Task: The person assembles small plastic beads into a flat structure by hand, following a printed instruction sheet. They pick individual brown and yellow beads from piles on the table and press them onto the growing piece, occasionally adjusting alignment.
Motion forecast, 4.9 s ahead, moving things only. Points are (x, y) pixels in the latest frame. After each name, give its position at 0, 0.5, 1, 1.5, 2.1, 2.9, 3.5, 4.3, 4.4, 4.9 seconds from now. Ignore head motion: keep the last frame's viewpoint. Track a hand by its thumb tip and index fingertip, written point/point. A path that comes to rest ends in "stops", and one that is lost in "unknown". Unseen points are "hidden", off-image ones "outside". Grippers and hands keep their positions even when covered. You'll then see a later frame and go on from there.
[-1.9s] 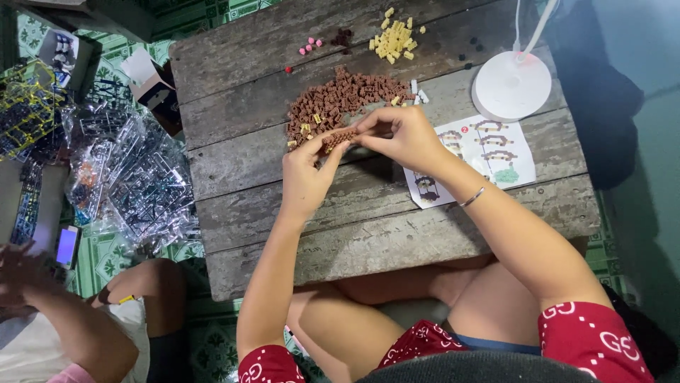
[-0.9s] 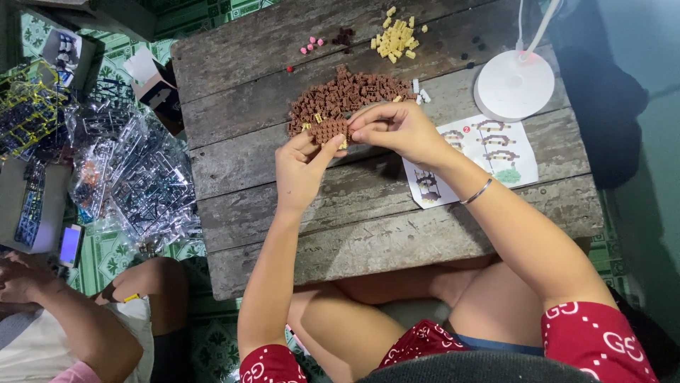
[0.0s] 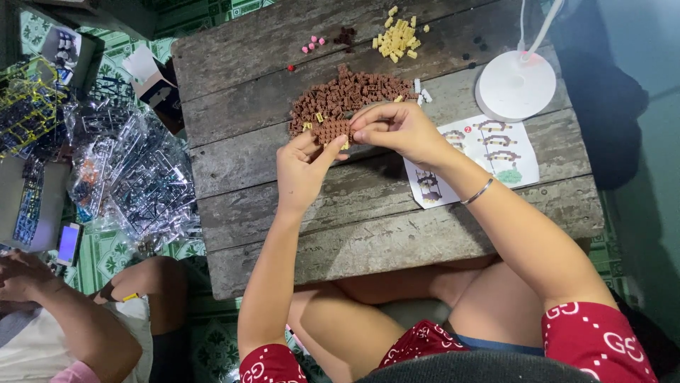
brown and yellow bead assembly: (333, 132) (333, 133) (334, 133) (333, 135) (335, 136) (332, 133) (304, 126) (324, 129) stops
left hand: (343, 140)/(337, 123) (346, 141)/(341, 127) (348, 142)/(341, 130) (344, 143)/(340, 131) (347, 146)/(340, 131) (344, 142)/(339, 130) (319, 128)/(311, 114) (334, 130)/(329, 113) (336, 132)/(329, 114) (339, 136)/(330, 118)
right hand: (361, 138)/(357, 126) (360, 139)/(357, 128) (357, 142)/(353, 132) (355, 143)/(351, 134) (357, 145)/(355, 136) (354, 139)/(352, 124) (367, 117)/(363, 103) (357, 124)/(351, 116) stops

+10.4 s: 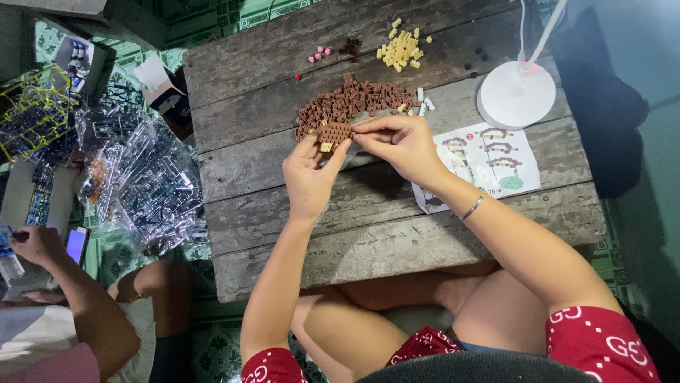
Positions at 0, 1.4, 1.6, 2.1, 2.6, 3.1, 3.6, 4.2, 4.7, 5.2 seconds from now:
brown and yellow bead assembly: (335, 134) (338, 139) (338, 140) (336, 132) (337, 134) (339, 134) (340, 134) (347, 153) (372, 157) (377, 159)
left hand: (348, 146)/(334, 126) (348, 151)/(343, 135) (348, 152)/(343, 137) (341, 138)/(338, 131) (340, 140)/(339, 141) (342, 142)/(341, 153) (345, 145)/(340, 129) (355, 153)/(355, 138) (380, 174)/(381, 143) (383, 181)/(382, 147)
right hand: (358, 142)/(357, 130) (361, 148)/(361, 131) (361, 148)/(361, 132) (353, 148)/(351, 125) (354, 137)/(349, 132) (354, 135)/(350, 130) (399, 93)/(385, 80) (423, 76)/(405, 73) (415, 80)/(399, 79) (422, 74)/(405, 71)

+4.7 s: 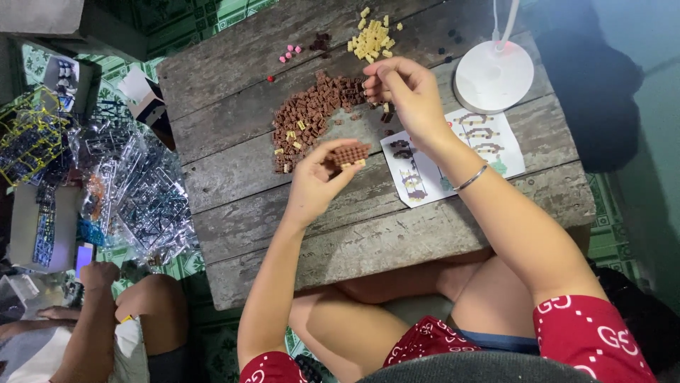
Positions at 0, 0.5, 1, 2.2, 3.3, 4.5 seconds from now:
small brown bead: hidden hidden hidden hidden (352, 100) (350, 141)
left hand: (358, 172)/(356, 140) (363, 179)/(357, 144) (359, 178)/(355, 147) (353, 186)/(356, 147) (352, 171)/(341, 138) (351, 168)/(342, 140)
right hand: (383, 71)/(367, 72) (389, 64)/(372, 63) (381, 69)/(370, 67) (401, 73)/(388, 60) (358, 106)/(357, 94) (357, 147)/(357, 137)

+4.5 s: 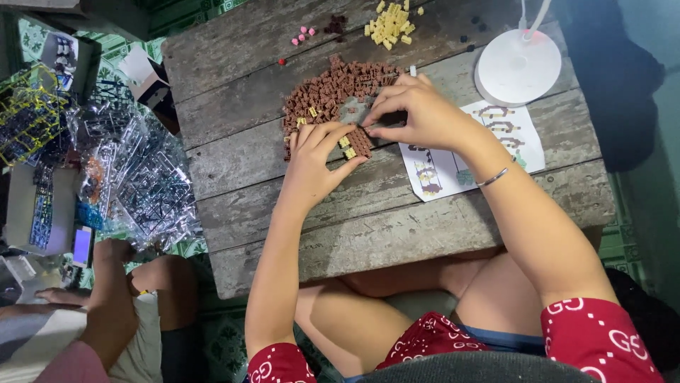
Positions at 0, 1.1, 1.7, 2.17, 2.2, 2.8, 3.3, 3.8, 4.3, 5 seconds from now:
right hand: (371, 135)/(371, 125) (372, 137)/(372, 127) (373, 138)/(373, 129) (371, 137)/(370, 129) (371, 137)/(370, 128) (393, 147)/(370, 134) (359, 113)/(360, 106) (366, 105)/(371, 96) (376, 133)/(375, 129) (376, 132)/(374, 128)

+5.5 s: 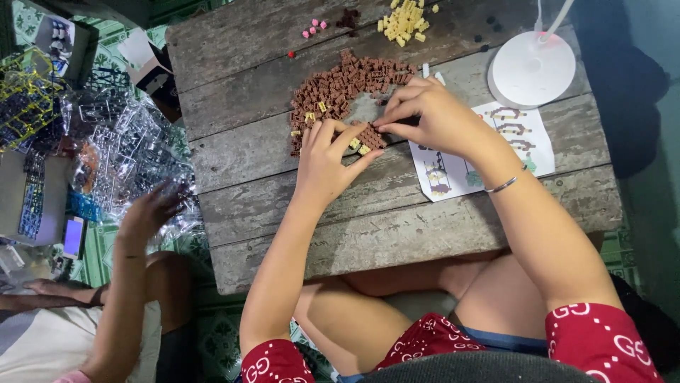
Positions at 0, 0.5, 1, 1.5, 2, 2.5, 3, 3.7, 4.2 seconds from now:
brown and yellow bead assembly: (367, 138) (367, 137) (361, 133) (348, 117) (343, 118) stops
left hand: (380, 151)/(365, 127) (374, 150)/(364, 126) (373, 146)/(362, 119) (353, 131)/(342, 103) (348, 127)/(336, 105) stops
right hand: (382, 130)/(382, 127) (381, 133)/(385, 128) (382, 126)/(382, 121) (376, 125)/(374, 115) (370, 127)/(369, 93) (368, 123)/(368, 89) stops

